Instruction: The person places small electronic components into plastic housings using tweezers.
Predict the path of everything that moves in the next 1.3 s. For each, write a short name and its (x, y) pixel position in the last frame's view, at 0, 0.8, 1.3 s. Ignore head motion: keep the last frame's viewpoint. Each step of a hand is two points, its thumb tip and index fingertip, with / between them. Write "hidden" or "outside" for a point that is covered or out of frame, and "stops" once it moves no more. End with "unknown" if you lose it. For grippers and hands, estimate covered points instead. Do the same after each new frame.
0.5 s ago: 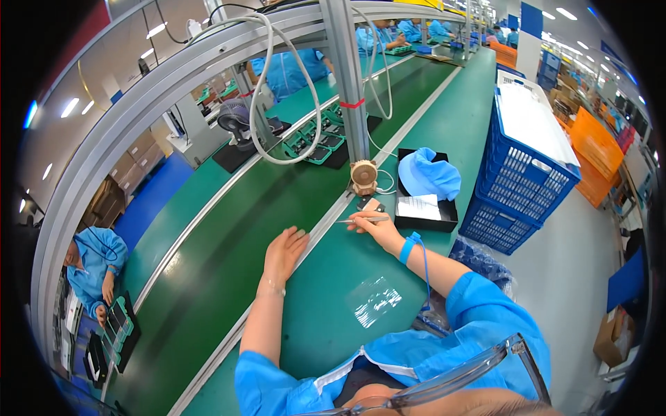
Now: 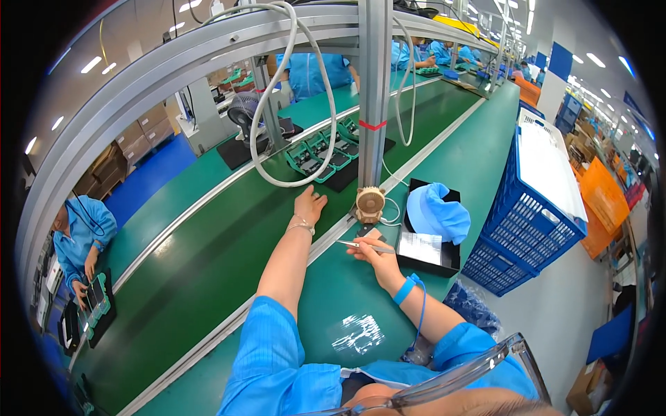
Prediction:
black tray of green plastic housings: (333, 155) (319, 162) (252, 254)
left hand: (310, 185)/(312, 191) (308, 176)/(310, 182) (209, 287)/(204, 276)

